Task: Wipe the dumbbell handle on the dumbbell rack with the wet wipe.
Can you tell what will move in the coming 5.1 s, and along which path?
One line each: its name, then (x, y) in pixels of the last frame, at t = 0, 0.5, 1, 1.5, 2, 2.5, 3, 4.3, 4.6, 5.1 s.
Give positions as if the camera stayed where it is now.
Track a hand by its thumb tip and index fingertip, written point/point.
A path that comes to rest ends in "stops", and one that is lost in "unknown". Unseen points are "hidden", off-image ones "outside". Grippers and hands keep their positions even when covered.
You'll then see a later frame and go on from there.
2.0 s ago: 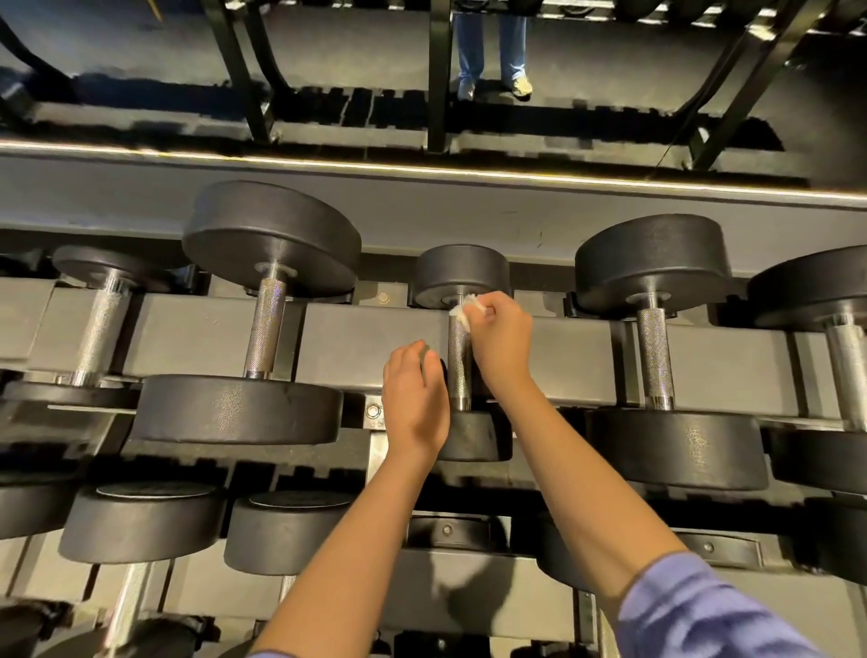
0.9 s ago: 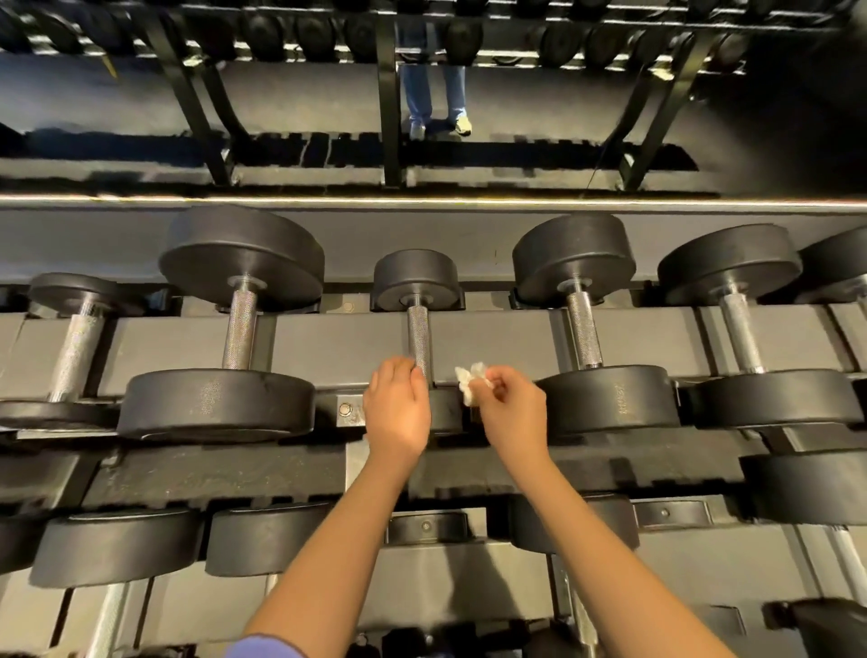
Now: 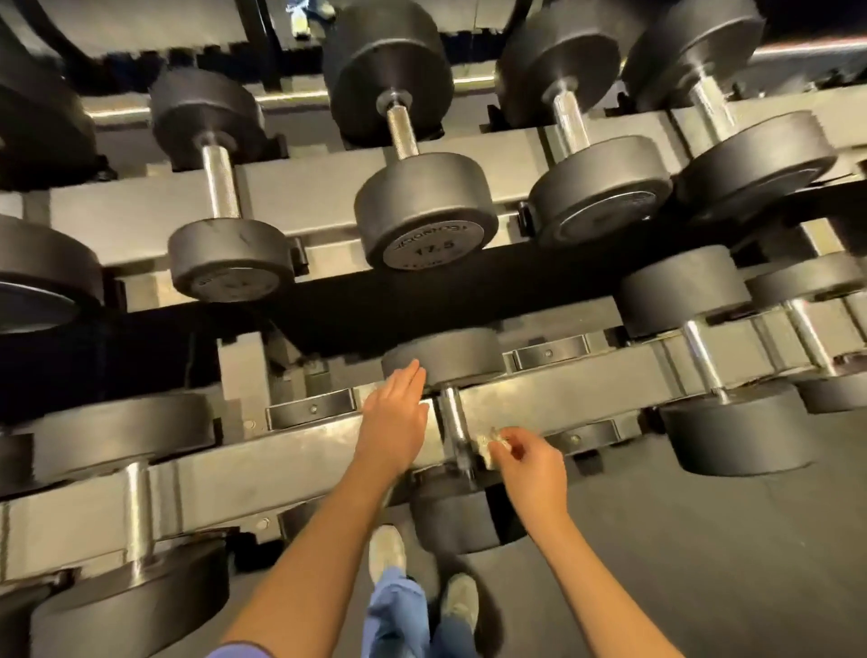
crumpled white wet wipe: (489, 448) (463, 399) (461, 423) (459, 430) (463, 462) (460, 435) (447, 401) (445, 432) (460, 450) (400, 470)
left hand: (423, 399)/(421, 368) (425, 405)/(424, 368) (423, 405)/(422, 371) (421, 405)/(420, 370) (423, 405)/(422, 372) (458, 450)/(461, 435) (442, 404)/(451, 411) (446, 427)/(448, 431) (452, 452)/(453, 458) (388, 470)/(392, 476)
right hand: (496, 441)/(495, 437) (467, 393)/(466, 393) (469, 417)/(470, 426) (467, 422)/(467, 425) (460, 454)/(473, 455) (466, 428)/(470, 442) (483, 430)/(485, 458) (481, 461)/(483, 442) (483, 460)/(483, 443) (447, 468)/(448, 455)

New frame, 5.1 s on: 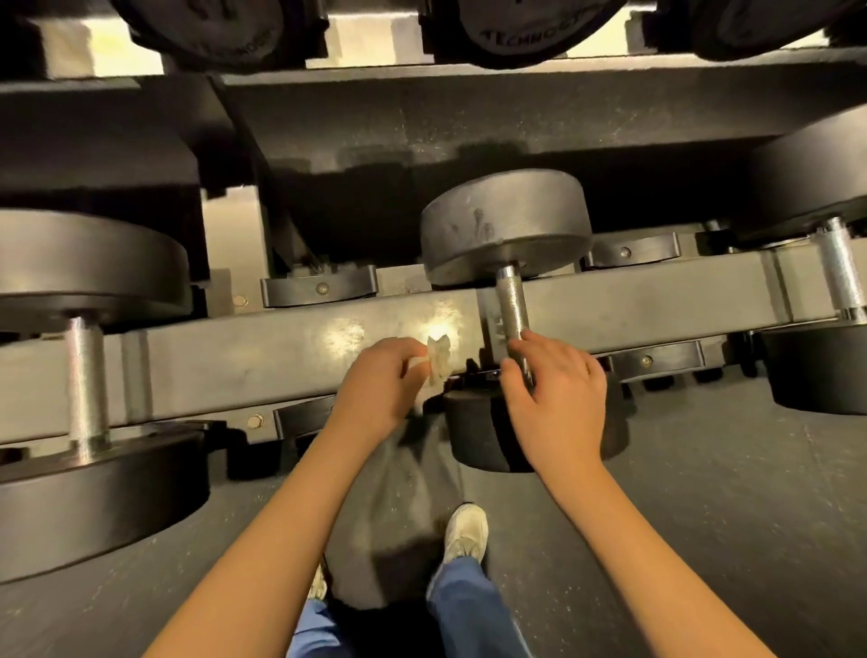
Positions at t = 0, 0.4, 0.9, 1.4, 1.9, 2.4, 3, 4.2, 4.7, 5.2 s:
crumpled white wet wipe: (436, 361) (170, 390) (48, 397) (85, 370) (77, 373) (75, 367) (57, 333) (60, 335) (65, 416) (70, 375)
left hand: (421, 360)/(425, 369) (148, 391)/(150, 372) (33, 397)/(31, 392) (80, 374)/(74, 385) (73, 371)/(68, 381) (67, 367)/(71, 374) (55, 335)/(64, 344) (65, 335)/(52, 341) (64, 416)/(52, 428) outside
right hand: (511, 356)/(506, 345) (267, 407)/(263, 389) (17, 445)/(57, 439) (30, 430)/(63, 455) (42, 432)/(72, 426) (48, 431)/(75, 427) (44, 432)/(74, 421) (57, 435)/(65, 444) (46, 430)/(61, 414) (86, 360)/(61, 359)

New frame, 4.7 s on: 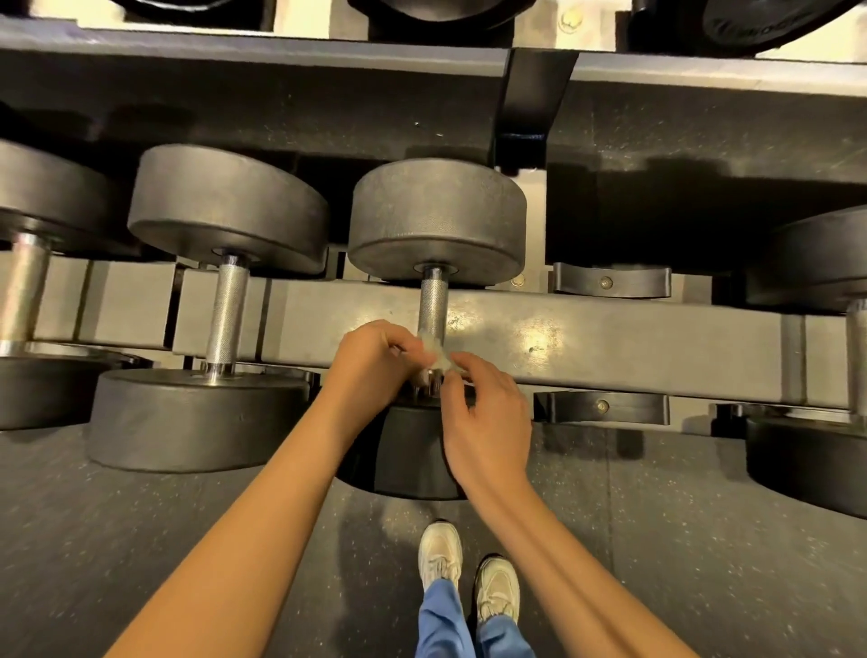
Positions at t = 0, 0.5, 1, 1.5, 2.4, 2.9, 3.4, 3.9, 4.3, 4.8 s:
crumpled white wet wipe: (436, 357) (446, 321) (438, 344) (440, 336) (419, 320) (262, 319) (231, 271) (235, 316) (225, 302) (212, 292)
left hand: (430, 356)/(430, 365) (394, 316)/(409, 310) (378, 314)/(397, 321) (374, 317)/(392, 343) (294, 319)/(298, 311) (147, 308)/(161, 295) (133, 310)/(157, 293) (118, 310)/(148, 294) (109, 311)/(141, 300) (133, 329)/(153, 306)
right hand: (452, 367)/(440, 354) (456, 309)/(450, 304) (430, 352)/(431, 324) (435, 335)/(430, 342) (410, 321)/(412, 309) (257, 322)/(255, 307) (236, 278)/(230, 299) (224, 310)/(226, 308) (214, 301)/(215, 306) (211, 299)/(221, 289)

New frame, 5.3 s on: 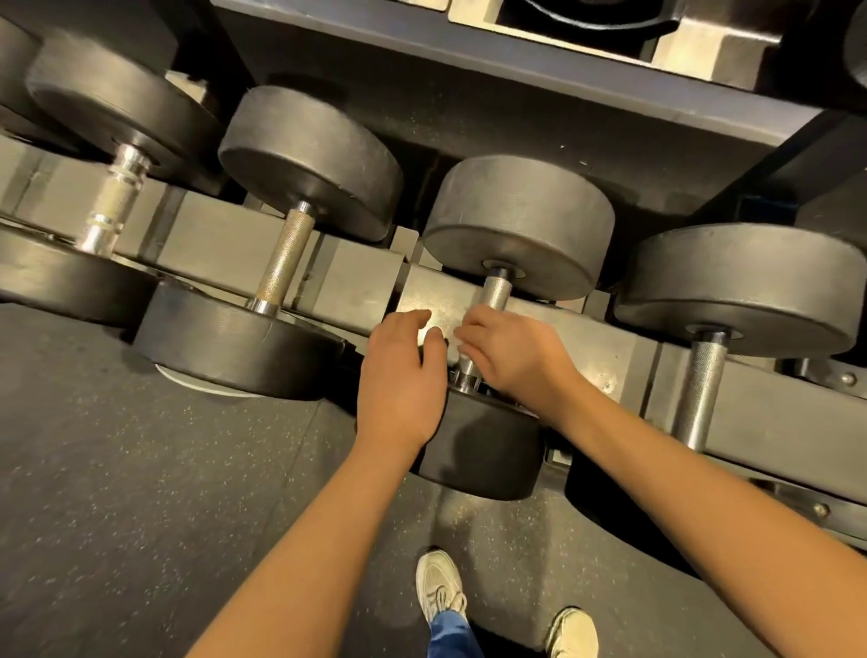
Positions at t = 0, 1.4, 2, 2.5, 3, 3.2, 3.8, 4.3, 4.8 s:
crumpled white wet wipe: hidden (494, 282) (474, 356) (568, 266) outside outside outside outside outside
left hand: (431, 327)/(431, 304) (438, 306)/(427, 294) (435, 309)/(428, 293) (476, 178)/(476, 150) outside outside outside outside outside
right hand: (454, 334)/(449, 325) (491, 289)/(490, 281) (479, 352)/(472, 341) (567, 276)/(554, 260) outside outside outside outside outside

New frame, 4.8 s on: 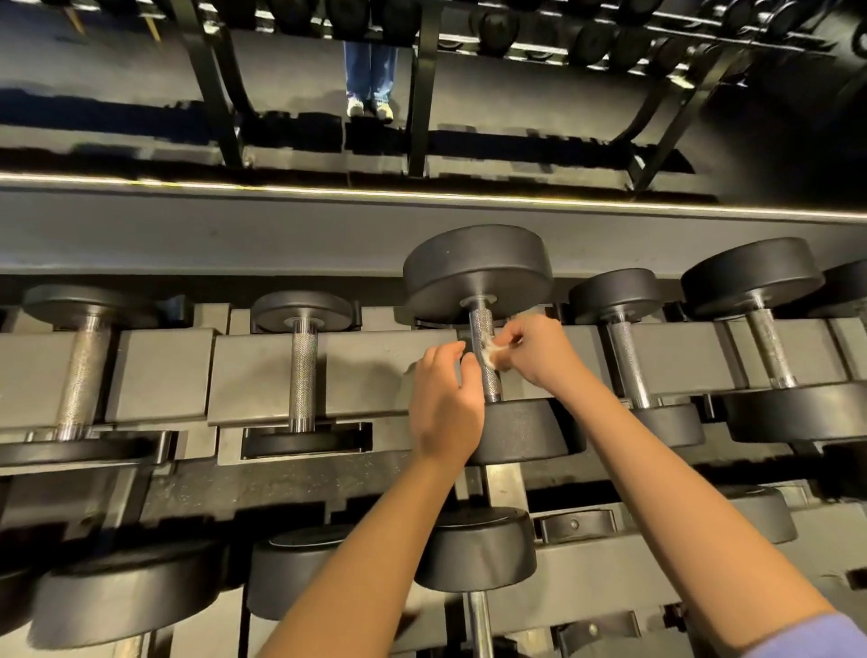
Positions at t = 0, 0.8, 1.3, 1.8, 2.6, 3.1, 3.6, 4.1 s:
crumpled white wet wipe: (493, 353) (493, 355) (489, 323) (475, 323) (478, 380) (323, 374) (301, 373) (293, 373)
left hand: (469, 354)/(478, 343) (490, 355)/(490, 337) (479, 311)/(481, 301) (459, 316)/(462, 308) (467, 375)/(471, 378) (312, 371)/(312, 367) (288, 373)/(292, 381) (277, 374)/(284, 380)
right hand: (493, 358)/(494, 349) (498, 359)/(493, 346) (513, 348)/(514, 348) (520, 353)/(514, 356) (521, 354)/(514, 359) (498, 362)/(500, 389) (421, 391)/(428, 409) (308, 386)/(316, 378)

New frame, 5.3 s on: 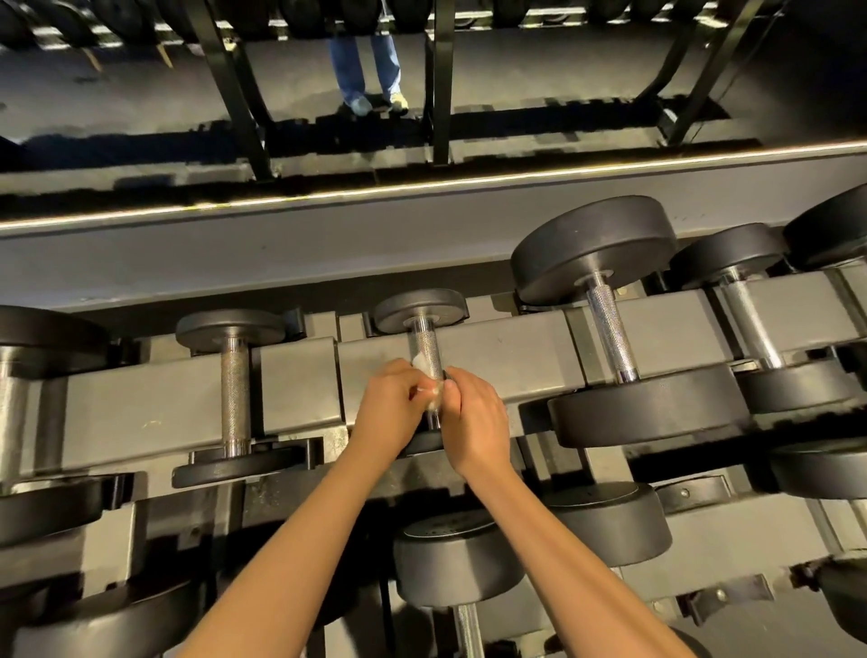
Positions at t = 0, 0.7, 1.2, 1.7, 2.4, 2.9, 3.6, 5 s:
crumpled white wet wipe: (432, 391) (438, 387) (439, 351) (429, 326) (441, 408) (430, 339) (364, 384) (231, 356)
left hand: (428, 388)/(433, 389) (431, 384)/(436, 371) (392, 402)/(380, 342) (388, 410)/(381, 341) (391, 410)/(381, 340) (394, 409)/(381, 341) (239, 398)/(230, 367) (210, 439)/(202, 367)
right hand: (452, 382)/(439, 386) (435, 388)/(429, 372) (448, 347)/(446, 323) (437, 324)/(435, 328) (449, 413)/(452, 415) (432, 341)/(434, 351) (366, 386)/(372, 379) (232, 360)/(239, 368)

